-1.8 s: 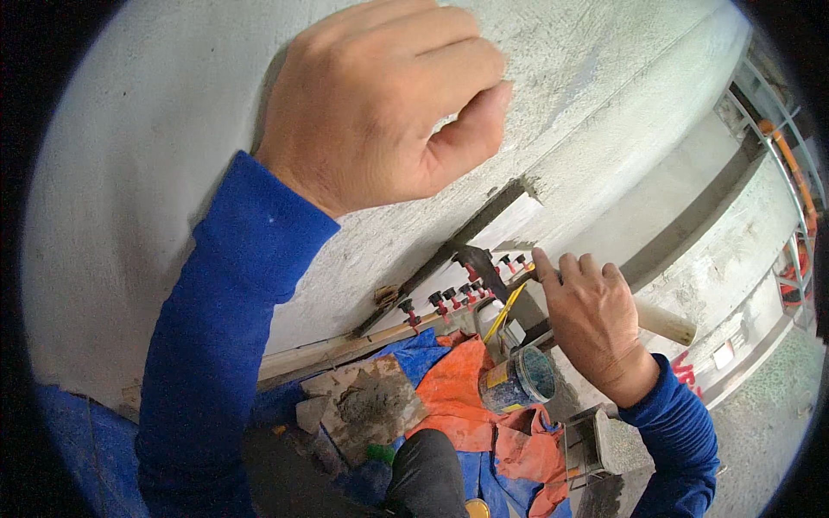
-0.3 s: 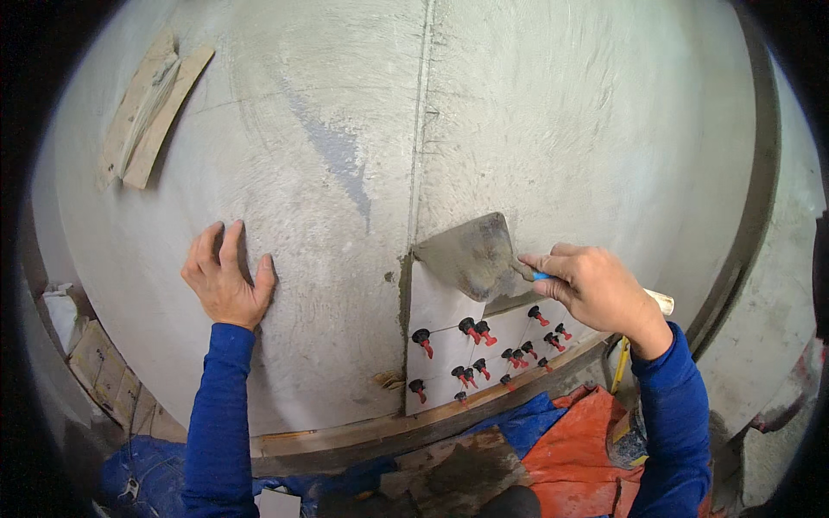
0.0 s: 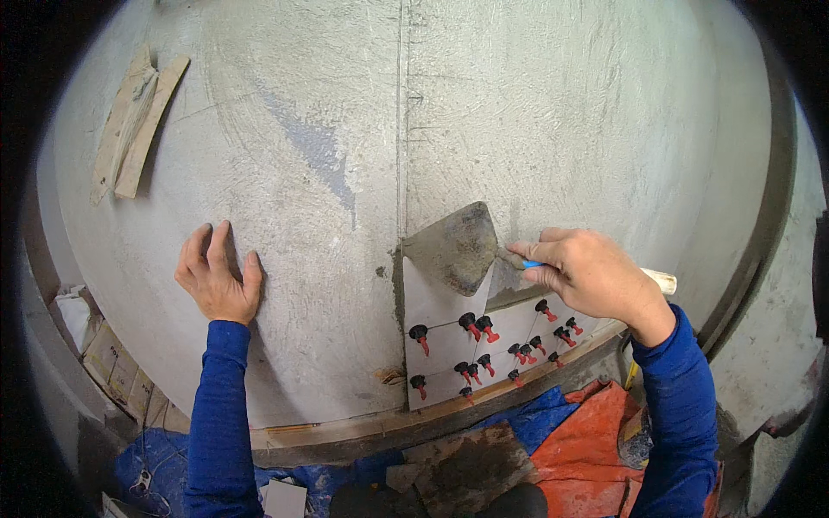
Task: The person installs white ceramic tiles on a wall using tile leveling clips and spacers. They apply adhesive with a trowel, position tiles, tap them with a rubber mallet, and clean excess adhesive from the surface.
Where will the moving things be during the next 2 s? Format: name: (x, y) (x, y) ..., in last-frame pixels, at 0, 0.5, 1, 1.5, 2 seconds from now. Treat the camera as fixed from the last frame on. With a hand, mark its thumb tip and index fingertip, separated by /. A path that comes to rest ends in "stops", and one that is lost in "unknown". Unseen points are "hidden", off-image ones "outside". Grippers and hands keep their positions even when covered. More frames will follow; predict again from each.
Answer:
steel trowel with blue-collared wooden handle: (484, 253) (543, 246) (563, 323) (514, 407) (491, 428)
left hand: (250, 252)/(224, 223) (241, 253)/(218, 224) (219, 246)/(198, 218) (210, 238)/(184, 210) (206, 236)/(178, 207)
right hand: (534, 275)/(520, 249) (585, 265)/(571, 245) (562, 366)/(557, 351) (509, 437)/(495, 423) (481, 450)/(475, 443)

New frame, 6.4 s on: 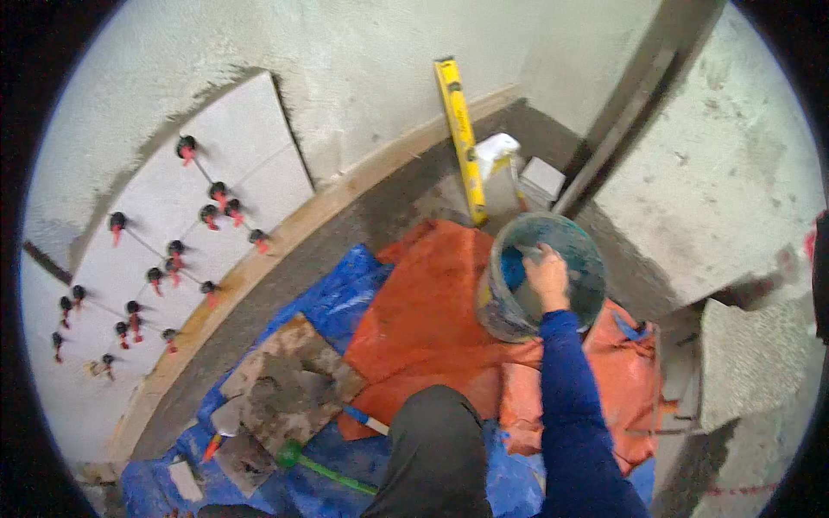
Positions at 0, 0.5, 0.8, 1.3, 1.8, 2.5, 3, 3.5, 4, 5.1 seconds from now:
blue sponge: (514, 267) (533, 244) (540, 236) hidden hidden hidden hidden hidden hidden hidden
left hand: (178, 503)/(167, 500) outside outside outside outside (106, 468)/(99, 470) unknown
right hand: (524, 254)/(534, 237) (509, 276)/(518, 253) (534, 245)/(545, 237) (551, 243)/(543, 244) (552, 219)/(561, 221) (585, 199)/(580, 200) unknown

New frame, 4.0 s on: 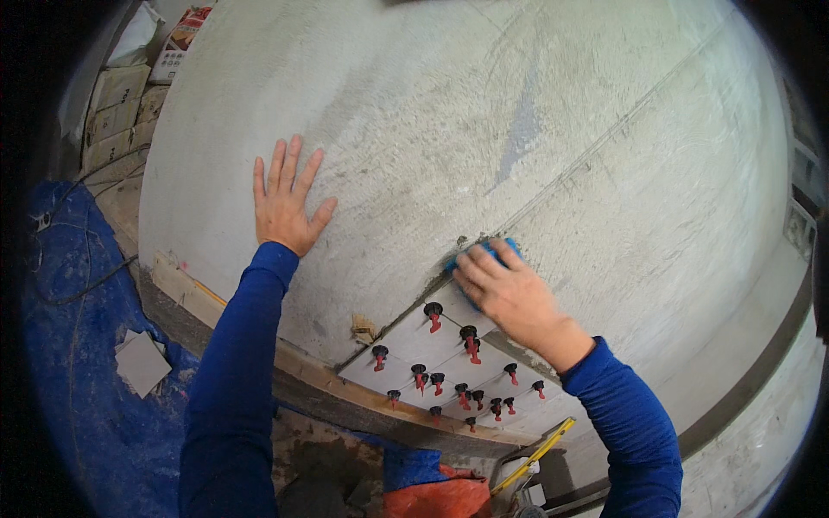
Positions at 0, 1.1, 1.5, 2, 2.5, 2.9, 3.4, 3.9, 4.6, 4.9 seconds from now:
blue sponge: (484, 263) (481, 283) (599, 253) (524, 402) (543, 265) (454, 251) (369, 311) (454, 358) (428, 279) (369, 345)
left hand: (336, 197)/(322, 149) (331, 196)/(321, 149) (327, 196)/(318, 151) (422, 198)/(410, 178) (520, 175)/(503, 168) (519, 183)/(503, 178) (474, 215)/(460, 212) (484, 236)/(469, 237) (428, 258)/(434, 244) (369, 341)/(352, 312)
right hand: (482, 294)/(461, 269) (484, 302)/(469, 272) (576, 276)/(624, 222) (558, 398)/(532, 370) (544, 262)/(560, 240) (447, 246)/(479, 231) (361, 310)/(397, 293) (467, 358)/(469, 323) (522, 266)/(503, 242) (499, 275)/(503, 244)

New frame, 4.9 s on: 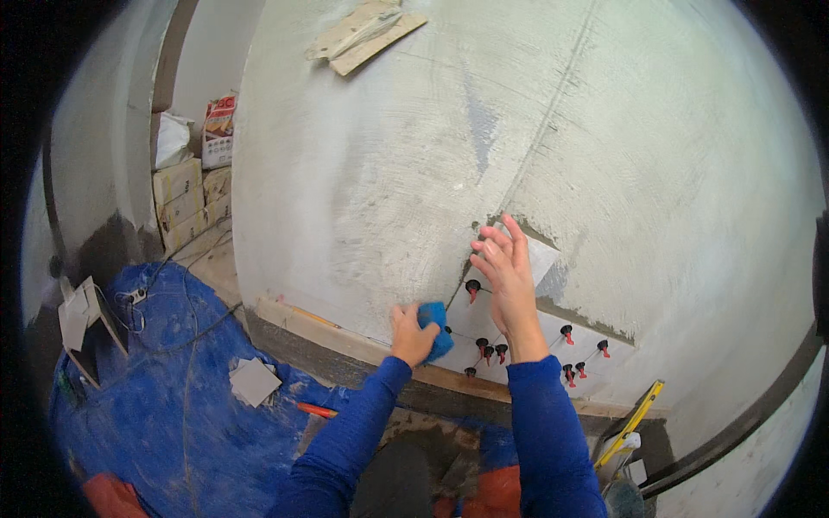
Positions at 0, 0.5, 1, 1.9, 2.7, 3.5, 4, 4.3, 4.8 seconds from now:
blue sponge: (435, 329) (434, 318) (457, 311) (437, 338) (460, 311) (443, 299) (489, 233) (454, 290) (476, 241)
left hand: (433, 325)/(418, 305) (434, 297)/(427, 290) (456, 283)/(450, 282) (436, 319)/(430, 311) (462, 287)/(456, 281) (450, 283)/(444, 271) (489, 229)/(490, 217) (455, 284)/(460, 274) (476, 231)/(482, 213)
right hand: (491, 243)/(504, 218) (508, 266)/(519, 236) (509, 272)/(521, 240) (504, 276)/(519, 246) stops

